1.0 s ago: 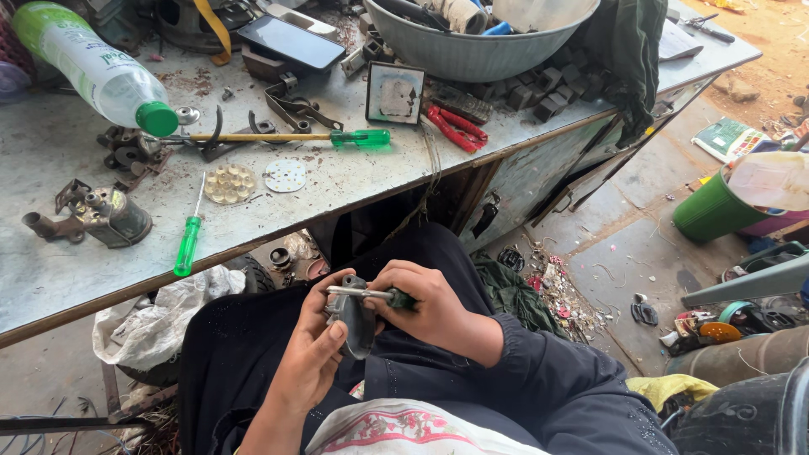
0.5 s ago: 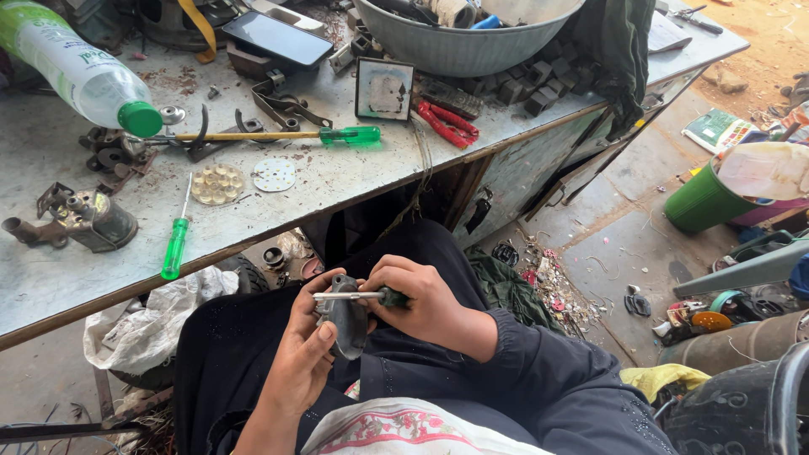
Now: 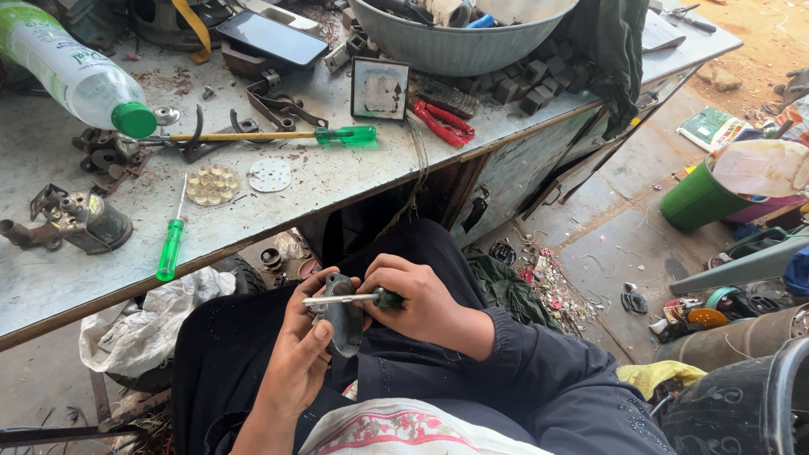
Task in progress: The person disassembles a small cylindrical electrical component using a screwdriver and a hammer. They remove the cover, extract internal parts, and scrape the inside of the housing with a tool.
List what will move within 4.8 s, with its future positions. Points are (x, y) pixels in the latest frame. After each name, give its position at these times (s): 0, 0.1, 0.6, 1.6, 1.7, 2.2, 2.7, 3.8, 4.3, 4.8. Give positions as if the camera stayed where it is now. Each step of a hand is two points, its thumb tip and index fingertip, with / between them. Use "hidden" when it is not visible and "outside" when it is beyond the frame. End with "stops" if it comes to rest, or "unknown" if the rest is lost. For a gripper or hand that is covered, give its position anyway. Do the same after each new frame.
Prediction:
round dark grey metal cover: (340, 317) (341, 317) (339, 320) (338, 319) (338, 319) (337, 318) (335, 306) (346, 297) (341, 298) (331, 306)
screwdriver with dark green handle: (356, 298) (356, 299) (352, 303) (351, 302) (351, 302) (349, 302) (351, 314) (397, 261) (384, 269) (369, 272)
left hand: (325, 319)/(331, 273) (325, 319)/(332, 273) (323, 320)/(330, 274) (325, 321)/(328, 274) (325, 322)/(328, 275) (324, 321)/(328, 276) (342, 325)/(321, 265) (347, 324)/(313, 267) (343, 320)/(304, 274) (330, 323)/(312, 275)
right hand: (363, 304)/(363, 292) (365, 305)/(364, 293) (365, 307)/(360, 293) (364, 306)/(359, 291) (364, 306)/(359, 291) (365, 307)/(359, 291) (354, 352)/(352, 316) (380, 308)/(375, 303) (376, 306)/(368, 289) (373, 304)/(362, 289)

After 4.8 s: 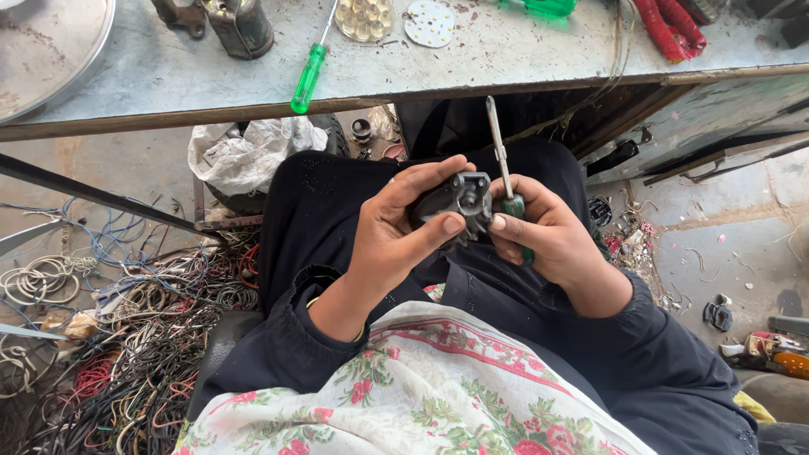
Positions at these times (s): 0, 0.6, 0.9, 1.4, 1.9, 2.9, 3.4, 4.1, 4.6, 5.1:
round dark grey metal cover: (458, 205) (462, 195) (460, 197) (463, 191) (479, 207) (394, 173) (384, 203) (445, 195) (395, 182) (391, 173)
screwdriver with dark green handle: (507, 183) (508, 175) (507, 171) (522, 173) (557, 171) (559, 220) (521, 236) (423, 212) (493, 205) (474, 216)
left hand: (461, 224)/(458, 163) (463, 221)/(458, 169) (470, 224)/(460, 172) (482, 235)/(493, 189) (477, 231)/(452, 150) (342, 162)/(396, 129) (341, 140)/(394, 142) (409, 157)/(445, 163) (365, 133)/(409, 149) (376, 133)/(405, 135)
right hand: (498, 220)/(489, 198) (498, 210)/(490, 193) (496, 202)/(489, 180) (499, 216)/(499, 178) (523, 208)/(516, 192) (524, 224)/(548, 177) (482, 238)/(491, 194) (439, 256)/(440, 212) (503, 262)/(525, 209) (500, 267)/(491, 223)

